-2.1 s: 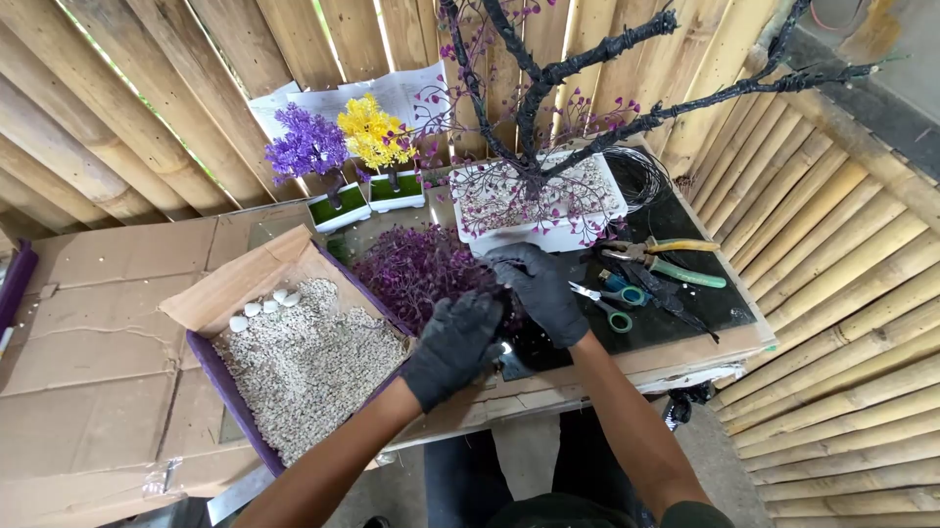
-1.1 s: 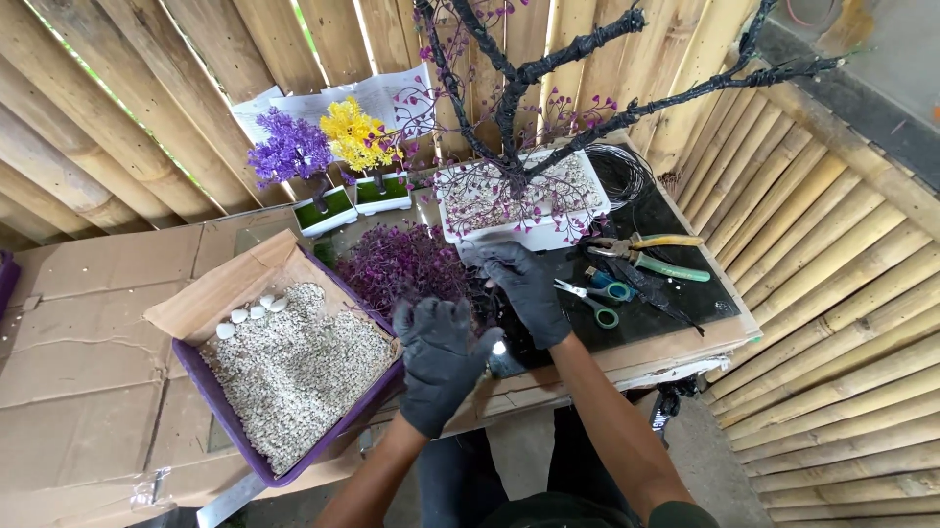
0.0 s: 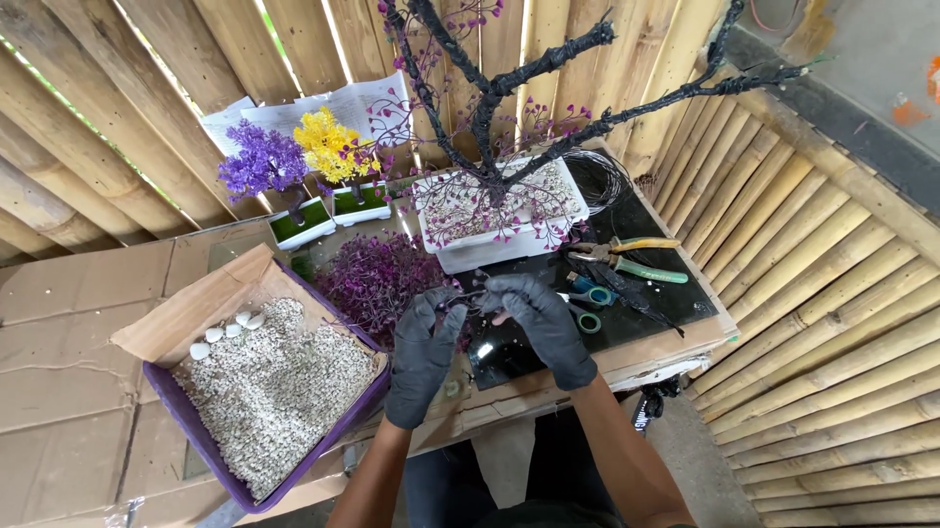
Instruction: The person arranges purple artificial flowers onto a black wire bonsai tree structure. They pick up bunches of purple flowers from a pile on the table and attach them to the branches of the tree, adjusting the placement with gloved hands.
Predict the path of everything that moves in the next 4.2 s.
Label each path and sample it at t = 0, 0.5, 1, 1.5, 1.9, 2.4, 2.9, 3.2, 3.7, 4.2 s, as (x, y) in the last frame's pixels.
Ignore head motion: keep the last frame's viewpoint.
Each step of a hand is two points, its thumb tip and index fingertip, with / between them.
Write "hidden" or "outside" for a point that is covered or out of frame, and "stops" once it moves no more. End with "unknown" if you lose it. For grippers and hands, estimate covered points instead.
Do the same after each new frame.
purple flower sprig: (467, 304) (508, 293) outside outside outside outside outside stops
left hand: (468, 308)/(454, 289) (508, 301)/(496, 260) (318, 60)/(335, 53) (384, 7)/(402, 2) (392, 1)/outside stops
right hand: (502, 293)/(487, 279) (509, 322)/(511, 305) outside outside outside outside outside outside outside outside

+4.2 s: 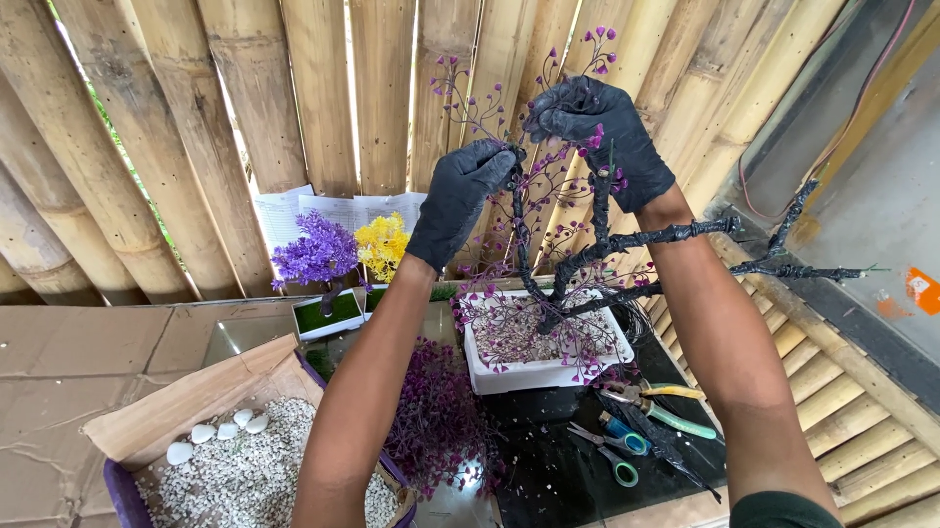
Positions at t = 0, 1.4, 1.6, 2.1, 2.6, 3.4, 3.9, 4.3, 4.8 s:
purple flower sprig: (580, 82) (582, 102) (580, 98) (577, 102) (579, 103) (579, 103) hidden hidden hidden
pile of purple artificial flowers: (435, 415) (435, 415) (435, 415) (435, 415) (435, 415) (435, 415) (411, 398) (425, 406) (423, 414)
left hand: (511, 157)/(515, 144) (509, 153)/(515, 145) (510, 153)/(514, 141) (509, 153)/(515, 141) (489, 154)/(503, 154) (444, 410)/(427, 440) (469, 450)/(473, 442) (436, 441)/(441, 415) (420, 350)/(415, 350)
right hand: (545, 117)/(534, 102) (525, 131)/(521, 129) (521, 128)/(521, 127) (519, 133)/(518, 133) (564, 158)/(559, 128) (759, 284)/(747, 251) (484, 489)/(483, 460) (528, 468)/(530, 461) (533, 459)/(537, 454)

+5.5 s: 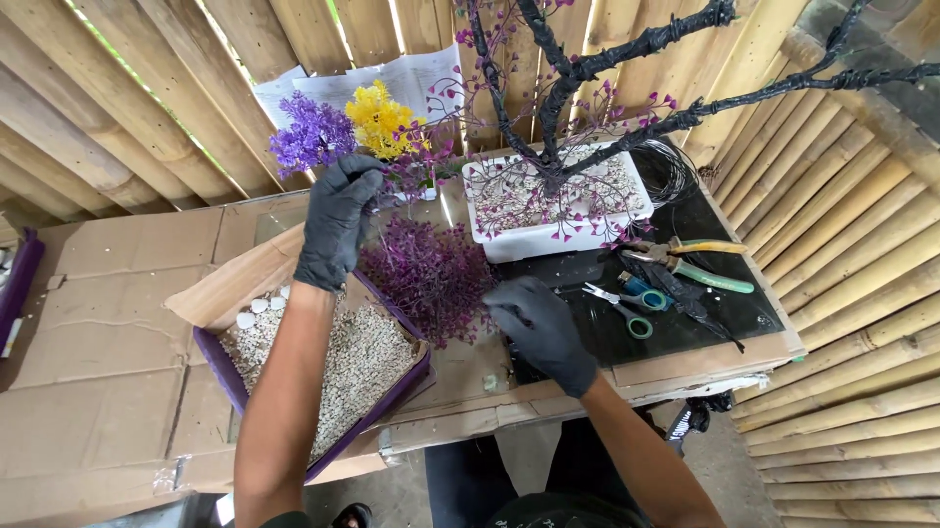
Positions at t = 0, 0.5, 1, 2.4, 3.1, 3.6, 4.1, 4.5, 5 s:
purple flower sprig: hidden hidden hidden hidden (424, 253) (430, 260) (430, 261) (431, 260) (446, 253)
pile of purple artificial flowers: (429, 276) (427, 277) (451, 282) (443, 286) (459, 302) stops
left hand: (382, 168)/(380, 159) (385, 213)/(387, 203) (413, 236)/(423, 227) (417, 227)/(416, 220) (428, 231)/(422, 226) (403, 255)/(397, 246) (420, 268)/(411, 244) (421, 279)/(416, 253) (421, 284)/(415, 280)
right hand: (490, 310)/(483, 298) (469, 306)/(465, 293) (519, 315)/(518, 297) (477, 304)/(477, 290) (430, 243)/(432, 234) (444, 257)/(446, 236) (451, 272)/(451, 250) (448, 258)/(457, 237) (467, 251)/(475, 246)

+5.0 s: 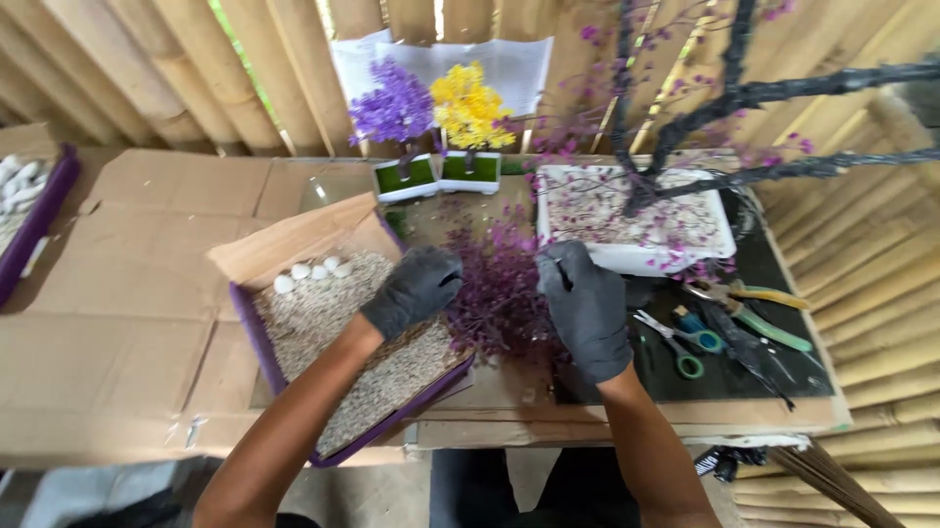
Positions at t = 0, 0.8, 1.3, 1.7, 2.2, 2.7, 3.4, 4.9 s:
purple flower sprig: (507, 257) (555, 250) (587, 244) (595, 238) (589, 261) outside outside outside
left hand: (467, 281)/(460, 276) (565, 256)/(547, 229) (575, 250)/(576, 235) (585, 236)/(580, 233) (604, 275)/(589, 258) (584, 51)/(574, 66) outside outside
right hand: (541, 261)/(549, 257) (558, 266)/(557, 261) (574, 263)/(574, 248) (576, 272)/(576, 252) (573, 278)/(571, 268) (667, 239)/(684, 210) outside outside

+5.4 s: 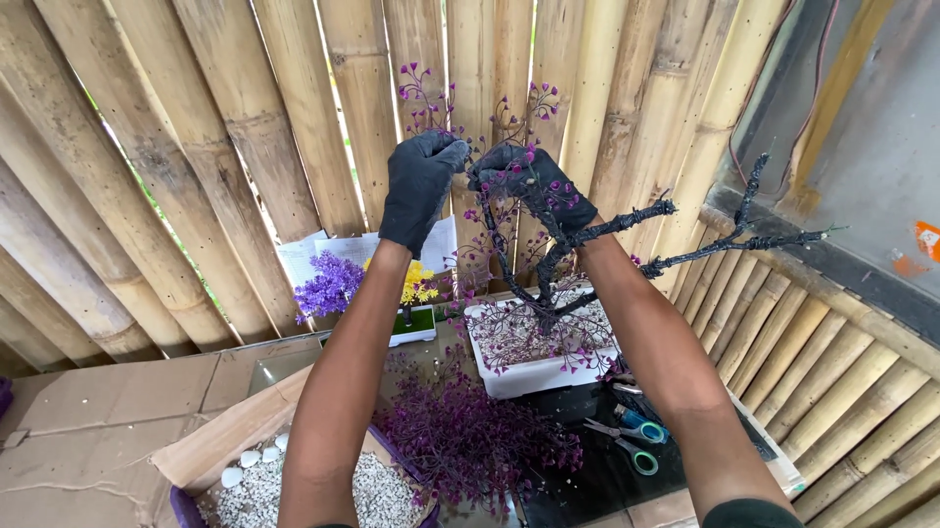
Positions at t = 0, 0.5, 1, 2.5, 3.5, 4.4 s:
purple flower sprig: (427, 103) (431, 101) (427, 100) (434, 103) (452, 160) (452, 160)
left hand: (467, 142)/(463, 140) (466, 137)/(461, 136) (462, 140)/(457, 138) (465, 149)/(460, 147) outside/(389, 507) (413, 471)/(406, 472)
right hand: (468, 173)/(470, 167) (475, 172)/(468, 175) (475, 168)/(470, 163) (476, 163)/(469, 160) (757, 278)/(735, 268) (522, 456)/(505, 442)

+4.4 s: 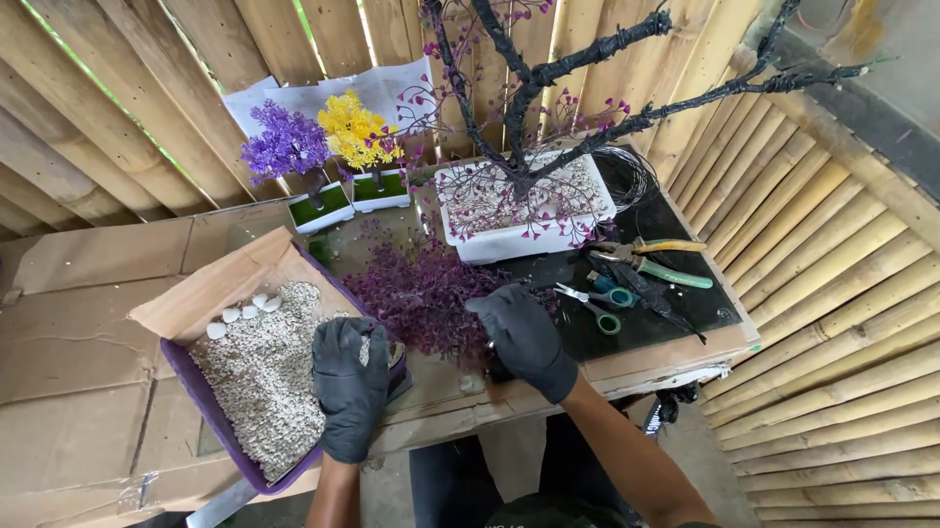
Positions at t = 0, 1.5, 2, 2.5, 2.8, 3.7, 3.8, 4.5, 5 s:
purple flower sprig: hidden (462, 287) (466, 292) (455, 326) (467, 332) (556, 376) (543, 400) (584, 375) (620, 327)
left hand: (379, 326)/(372, 326) (398, 322)/(372, 320) (429, 315)/(408, 279) (460, 326)/(438, 286) (469, 327)/(471, 313) (542, 373)/(543, 343) (516, 384)/(517, 387) (525, 396)/(524, 391) (529, 357)/(533, 352)
right hand: (485, 314)/(470, 302) (502, 264)/(475, 273) (500, 276)/(485, 280) (504, 337)/(486, 328) (507, 346)/(486, 333) (533, 388)/(537, 376) (525, 399)/(520, 389) (541, 383)/(534, 381) (571, 340)/(565, 333)

